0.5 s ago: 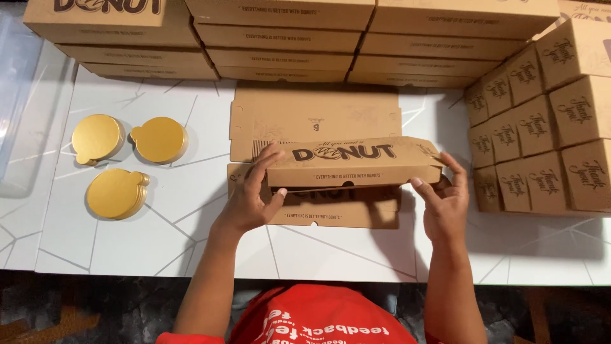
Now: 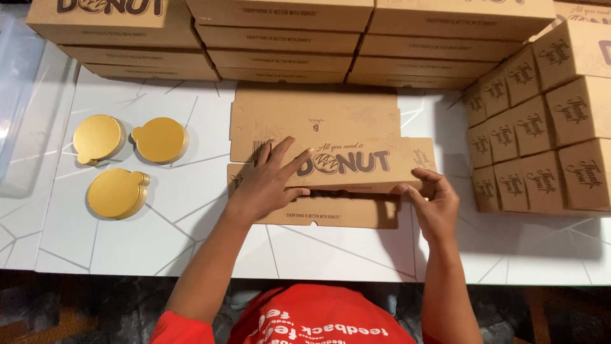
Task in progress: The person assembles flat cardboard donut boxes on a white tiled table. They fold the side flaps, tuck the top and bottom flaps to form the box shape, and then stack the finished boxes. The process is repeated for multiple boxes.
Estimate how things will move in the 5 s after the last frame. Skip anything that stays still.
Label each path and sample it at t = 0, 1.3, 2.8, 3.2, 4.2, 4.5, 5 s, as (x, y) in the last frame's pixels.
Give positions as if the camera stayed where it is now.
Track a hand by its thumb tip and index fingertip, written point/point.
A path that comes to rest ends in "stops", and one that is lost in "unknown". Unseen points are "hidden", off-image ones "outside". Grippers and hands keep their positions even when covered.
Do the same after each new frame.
brown cardboard donut box: (351, 164) (323, 169) (317, 176) (318, 174) stops
left hand: (306, 195)/(308, 156) (405, 171)/(429, 173) (392, 190)/(376, 203) (386, 188)/(376, 205) (250, 182)/(224, 149) (229, 181)/(252, 146) (263, 202)/(263, 168)
right hand: (400, 187)/(416, 170) (416, 177)/(406, 177) (403, 194)/(404, 188) (399, 202)/(401, 194) (397, 188)/(399, 162) (393, 194)/(395, 166) (384, 211)/(382, 184)

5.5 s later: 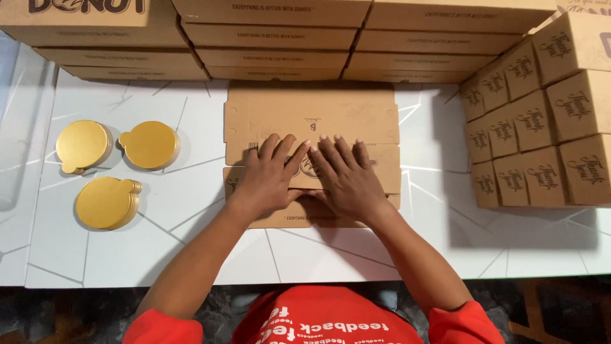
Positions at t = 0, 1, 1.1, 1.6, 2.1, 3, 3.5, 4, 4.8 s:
brown cardboard donut box: (320, 170) (330, 168) (331, 167) (337, 161) (376, 145) outside outside outside outside
left hand: (302, 194)/(307, 144) (273, 196)/(279, 147) (275, 196)/(279, 148) (292, 196)/(287, 145) (307, 187)/(297, 127) (276, 191)/(272, 163) (272, 189)/(268, 168) (261, 186)/(258, 167) (266, 204)/(266, 190)
right hand: (312, 195)/(314, 151) (376, 191)/(381, 156) (377, 189)/(381, 155) (376, 180)/(375, 159) (392, 168)/(393, 159) outside outside (577, 136)/(601, 117) (387, 214)/(390, 190)

